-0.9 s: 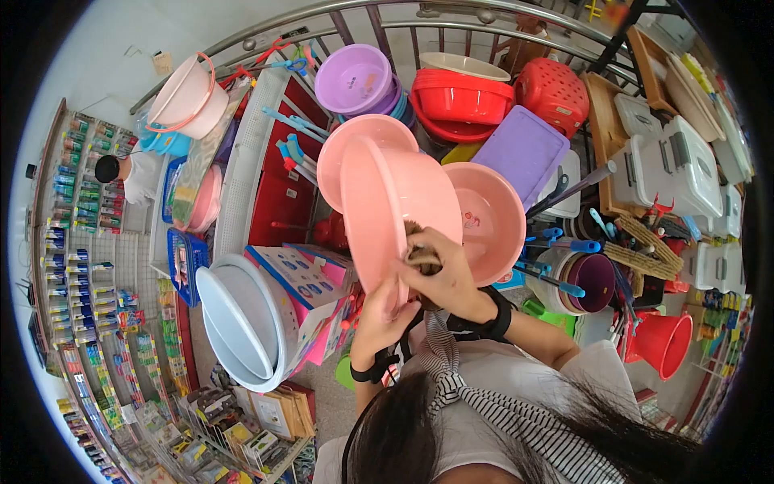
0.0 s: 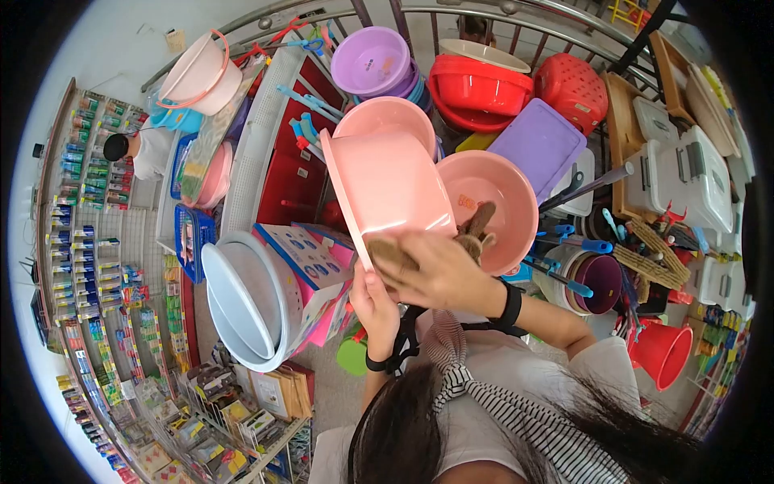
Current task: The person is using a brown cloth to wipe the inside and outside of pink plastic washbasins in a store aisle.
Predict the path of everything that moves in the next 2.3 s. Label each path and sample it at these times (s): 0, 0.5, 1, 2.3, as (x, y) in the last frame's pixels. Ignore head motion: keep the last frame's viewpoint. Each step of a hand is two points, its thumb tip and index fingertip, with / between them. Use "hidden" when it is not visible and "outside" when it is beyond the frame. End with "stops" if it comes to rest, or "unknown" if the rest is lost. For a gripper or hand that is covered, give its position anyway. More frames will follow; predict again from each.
pink plastic washbasin: (387, 197) (391, 205) (394, 215) (422, 235)
brown cloth: (405, 257) (401, 264) (425, 249) (423, 203)
left hand: (367, 270)/(377, 251) (363, 265)/(379, 265) (356, 278)/(372, 290) (396, 307)/(385, 293)
right hand: (404, 272)/(382, 247) (410, 277)/(382, 262) (431, 263)/(411, 246) (433, 232)/(414, 219)

